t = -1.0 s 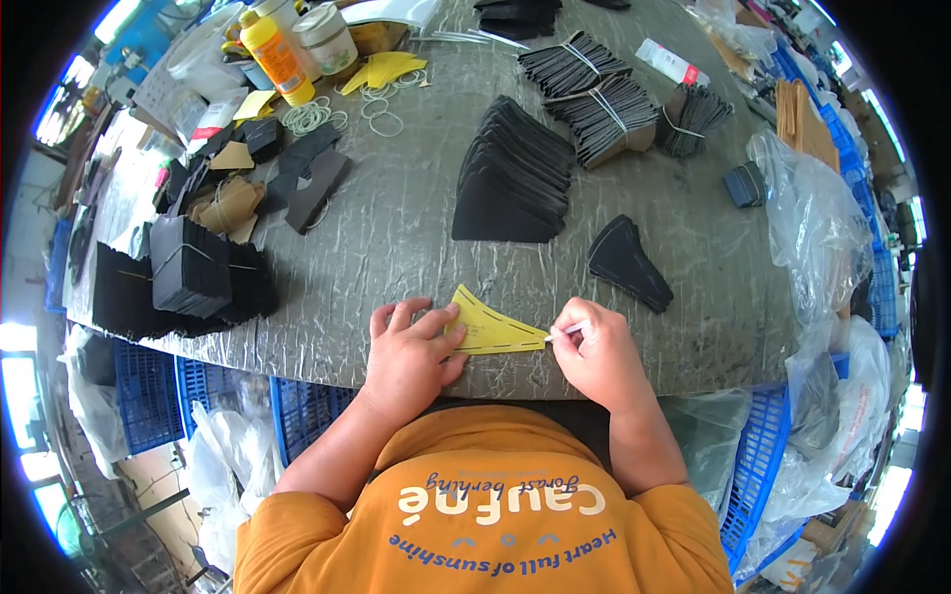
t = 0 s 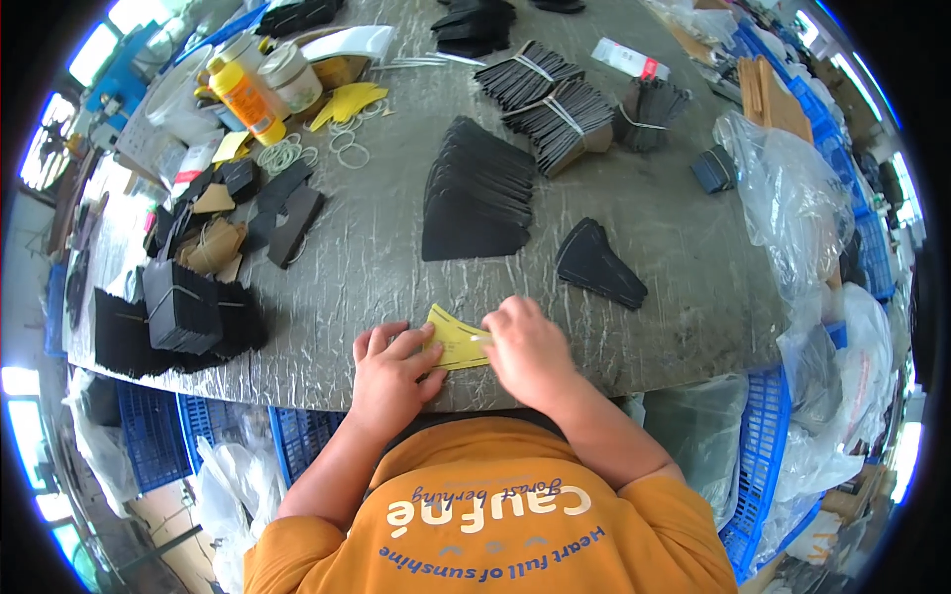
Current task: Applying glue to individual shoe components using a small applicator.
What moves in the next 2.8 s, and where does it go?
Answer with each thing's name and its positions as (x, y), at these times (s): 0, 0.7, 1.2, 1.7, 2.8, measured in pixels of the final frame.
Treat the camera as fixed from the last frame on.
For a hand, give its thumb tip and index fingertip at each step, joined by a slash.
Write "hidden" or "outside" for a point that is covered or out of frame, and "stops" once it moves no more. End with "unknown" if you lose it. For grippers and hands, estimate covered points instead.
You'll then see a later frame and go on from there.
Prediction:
yellow slotted template: (456, 342) (567, 273) (474, 342) (472, 342) (481, 342)
thin white applicator pen: (481, 339) (620, 295) (510, 347) (512, 356) (552, 333)
black curved shoe piece: (465, 235) (470, 294) hidden hidden hidden
left hand: (434, 379)/(436, 353) (469, 363)/(462, 315) (451, 379)/(453, 357) stops
right hand: (494, 344)/(491, 331) (591, 302)/(599, 294) (502, 352)/(498, 332) (499, 369)/(495, 335) (540, 339)/(545, 337)

